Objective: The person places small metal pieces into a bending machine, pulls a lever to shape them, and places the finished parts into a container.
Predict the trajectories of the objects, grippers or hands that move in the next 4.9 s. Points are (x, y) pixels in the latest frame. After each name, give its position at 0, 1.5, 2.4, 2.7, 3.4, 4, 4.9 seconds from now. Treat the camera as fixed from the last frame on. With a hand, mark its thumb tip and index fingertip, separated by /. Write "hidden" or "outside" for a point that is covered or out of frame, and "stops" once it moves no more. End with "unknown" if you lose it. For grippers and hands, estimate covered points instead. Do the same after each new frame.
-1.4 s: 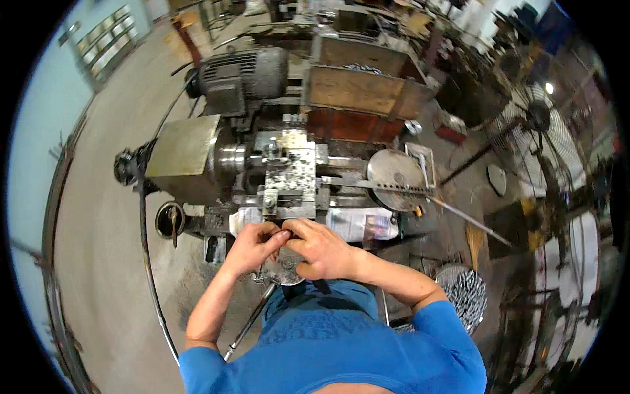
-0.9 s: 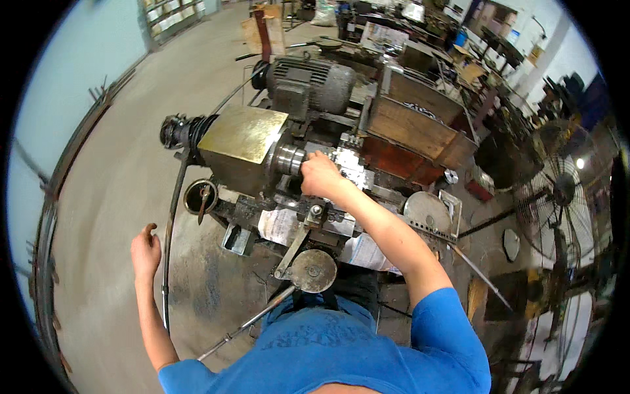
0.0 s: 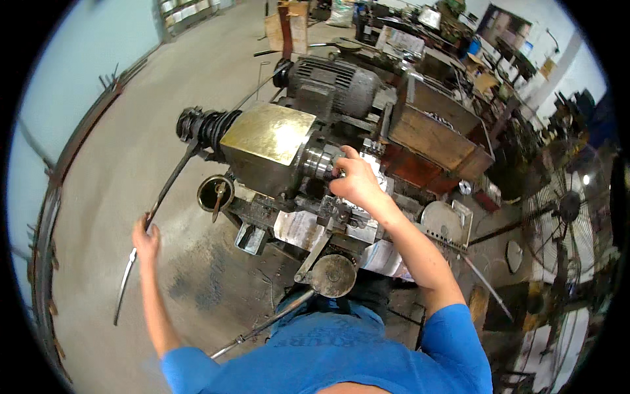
long curved clamp lever: (150, 219) (173, 225) (173, 225) (173, 225) (187, 223) hidden hidden
straight steel feed lever: (485, 283) (440, 313) (487, 282) stops
sliding steel tool carriage: (364, 202) (343, 194) (360, 200) stops
small shiny metal piece: (338, 168) (308, 170) (308, 170) (310, 168) (335, 152) hidden hidden
left hand: (151, 225)/(147, 215) (227, 245)/(224, 238) (240, 249)/(233, 243) (186, 206)/(187, 199) (186, 238)/(181, 239) (181, 221)/(181, 223) (182, 219)/(178, 219)
right hand: (339, 183)/(339, 175) (436, 323)/(443, 323) (457, 245)/(464, 230) (342, 194)/(340, 178) (366, 166)/(372, 160) (456, 283)/(465, 276) (441, 326)/(442, 326)

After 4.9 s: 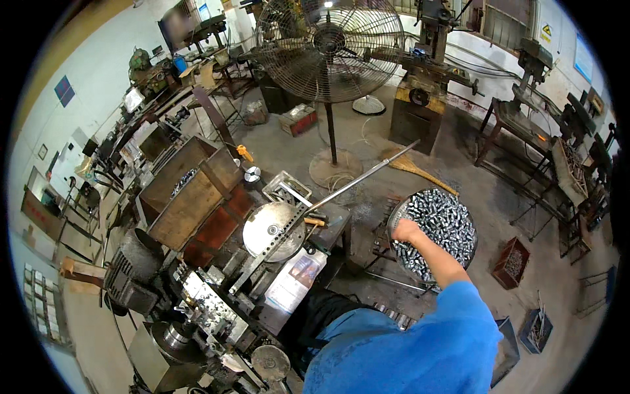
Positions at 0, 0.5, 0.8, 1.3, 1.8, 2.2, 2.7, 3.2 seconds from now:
straight steel feed lever: (364, 175) (364, 175) (364, 175) (364, 175) (364, 175) (364, 175) (357, 183) (369, 241)
sliding steel tool carriage: (212, 310) (212, 310) (212, 310) (212, 310) (212, 310) (212, 310) (227, 306) (221, 314)
small shiny metal piece: hidden (246, 279) (186, 320) (183, 315) (181, 319) (189, 322) stops
right hand: (392, 234)/(394, 231) (270, 291)/(252, 286) (206, 328)/(191, 325) (186, 328)/(186, 319) (187, 333)/(183, 326) (231, 288)/(221, 282) (368, 185)/(364, 173) (385, 253)/(385, 239)

